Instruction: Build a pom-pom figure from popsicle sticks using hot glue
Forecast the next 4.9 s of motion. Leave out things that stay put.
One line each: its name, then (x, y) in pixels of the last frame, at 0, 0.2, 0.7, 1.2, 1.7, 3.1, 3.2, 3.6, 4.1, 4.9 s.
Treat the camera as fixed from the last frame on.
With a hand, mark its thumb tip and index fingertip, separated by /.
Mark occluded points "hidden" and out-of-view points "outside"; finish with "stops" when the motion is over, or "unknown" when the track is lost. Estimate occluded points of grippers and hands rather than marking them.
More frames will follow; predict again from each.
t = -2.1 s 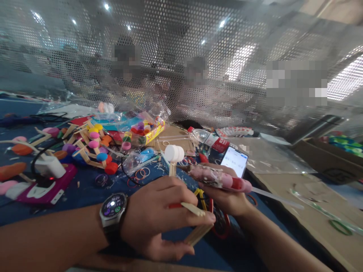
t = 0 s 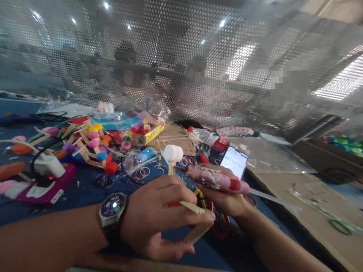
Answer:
left hand: (200, 249)/(212, 219) (201, 249)/(213, 218) (200, 250)/(212, 220) (200, 250)/(213, 222) (201, 251)/(213, 223) (202, 251)/(213, 222) (202, 252)/(213, 223) (201, 251)/(213, 223) (201, 252)/(213, 224) (200, 253)/(213, 227)

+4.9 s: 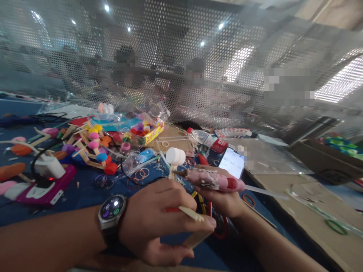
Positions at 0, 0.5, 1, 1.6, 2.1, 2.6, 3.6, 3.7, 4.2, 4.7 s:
pink hot glue gun: (212, 180) (212, 179) (216, 170) (215, 165) (228, 157) (237, 175) (239, 163) (239, 162) (227, 154) (227, 154)
stick figure with white and orange pom-poms: (172, 175) (172, 175) (174, 178) (162, 168) (166, 166) (177, 179) stops
stack of short popsicle sticks: (198, 238) (197, 237) (199, 252) (186, 193) (195, 167) (193, 171) (198, 168) (198, 167) (198, 165) (200, 167)
left hand: (199, 253)/(211, 227) (198, 255)/(212, 227) outside/(215, 235) (190, 211)/(188, 173) (188, 207)/(182, 202) (197, 240)/(182, 232) (198, 245)/(184, 233) (197, 243)/(183, 232) (197, 242)/(185, 231) (194, 238)/(183, 229)
right hand: (191, 183)/(182, 183) (191, 184)/(186, 180) (193, 172)/(189, 170) (188, 178)/(189, 178) (201, 159)/(208, 163) (202, 165)/(201, 167) unknown

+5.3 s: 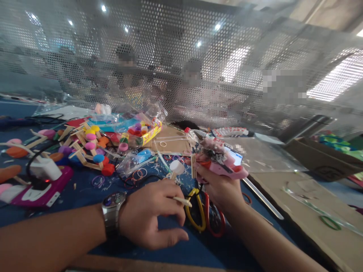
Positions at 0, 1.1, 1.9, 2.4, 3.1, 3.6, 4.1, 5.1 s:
pink hot glue gun: (218, 156) (218, 158) (213, 169) (211, 171) (211, 172) (216, 160) (198, 155) (196, 144)
stick figure with white and orange pom-poms: (172, 178) (172, 177) (172, 181) (171, 181) (171, 181) (171, 178) (165, 173) (167, 171)
stack of short popsicle sticks: (193, 166) (195, 165) (187, 174) (186, 175) (185, 175) (184, 173) (167, 155) (171, 158)
left hand: (190, 237)/(180, 229) (192, 237)/(182, 230) (194, 246)/(186, 235) (192, 243)/(184, 235) (191, 243)/(183, 237) (190, 238)/(187, 232) (175, 206)/(184, 206) (174, 211)/(187, 217)
right hand: (191, 163)/(195, 161) (192, 167)/(190, 165) (181, 178)/(184, 171) (181, 178)/(183, 174) (181, 177)/(184, 177) (195, 173)/(192, 165) (188, 173)/(186, 163) (195, 150)/(195, 144)

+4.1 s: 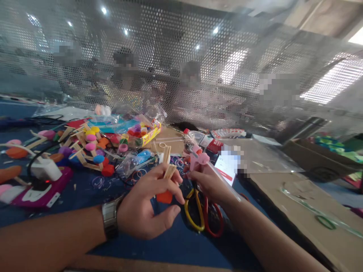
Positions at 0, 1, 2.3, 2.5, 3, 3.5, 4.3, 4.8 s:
pink hot glue gun: (197, 156) (195, 145) (184, 158) stops
stick figure with white and orange pom-poms: (165, 174) (167, 172) (170, 172) (171, 165) (170, 168) (172, 162) (177, 173) (176, 173)
stack of short popsicle sticks: (167, 156) (171, 159) (181, 159) (186, 157) (188, 171) (188, 156) (190, 167) (190, 167)
left hand: (175, 206)/(183, 205) (173, 211)/(186, 216) (163, 184)/(164, 178) (164, 172)/(153, 152) (175, 172)/(167, 164) (172, 170)/(163, 156) (176, 174)/(168, 174) (175, 175)/(168, 174)
right hand: (187, 173)/(186, 164) (194, 151)/(194, 145) (183, 175)/(179, 168) (186, 171)/(187, 165) (184, 175)/(186, 165) (186, 171)/(188, 165) (189, 167)/(187, 166) (188, 168)/(187, 166)

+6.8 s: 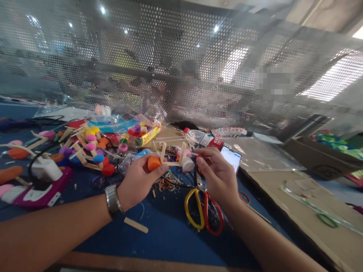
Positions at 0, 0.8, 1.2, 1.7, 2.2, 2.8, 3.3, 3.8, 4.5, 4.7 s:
stick figure with white and orange pom-poms: (171, 163) (166, 157) (165, 153) (175, 157) (182, 161) (171, 151) (171, 152) (169, 150) stops
stack of short popsicle sticks: (183, 153) (175, 146) (171, 141) (183, 143) (192, 149) (179, 138) (180, 138) (177, 138) (174, 137) (177, 137)
left hand: (174, 164)/(164, 163) (168, 156)/(160, 157) (160, 153)/(160, 157) (165, 157)/(168, 157) (172, 164)/(177, 161) (163, 154)/(163, 159) (163, 156)/(167, 153) (163, 154)/(164, 153) (159, 152)/(162, 152) (159, 154)/(163, 153)
right hand: (198, 156)/(193, 154) (212, 156)/(205, 162) (200, 165)/(197, 181) (171, 178)/(164, 169) (176, 177)/(173, 183) (199, 173)/(197, 187) (194, 156)/(180, 154) (211, 164)/(206, 185) (191, 165)/(185, 180) (186, 158)/(183, 157)

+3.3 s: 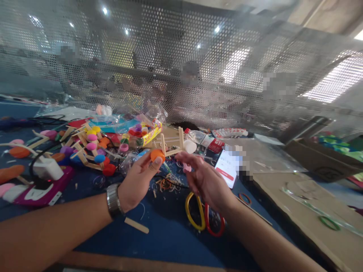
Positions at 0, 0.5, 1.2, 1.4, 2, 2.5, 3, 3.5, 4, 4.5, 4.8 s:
stick figure with white and orange pom-poms: (172, 152) (170, 151) (168, 149) (170, 150) (170, 152) (176, 156) (184, 162) (178, 157) (172, 153) (190, 186) (193, 199)
stack of short popsicle sticks: (181, 138) (178, 138) (175, 137) (178, 137) (177, 139) (185, 144) (197, 151) (189, 147) (181, 140) (209, 178) (215, 193)
left hand: (164, 157)/(167, 153) (164, 154)/(165, 153) (160, 152)/(163, 152) (160, 154)/(164, 153) (164, 154)/(163, 158) (169, 160)/(171, 157) (177, 172)/(181, 162) (174, 165)/(173, 156) (161, 152)/(163, 156) (171, 168)/(176, 182) (178, 176)/(183, 192)
right hand: (195, 157)/(181, 154) (213, 164)/(207, 186) (192, 165)/(186, 180) (187, 159)/(184, 157) (217, 163)/(202, 171) (180, 167)/(174, 168) (183, 165)/(184, 173) (199, 162)/(198, 180) (201, 153)/(201, 149) (193, 170)/(183, 170) (193, 186)/(188, 178)

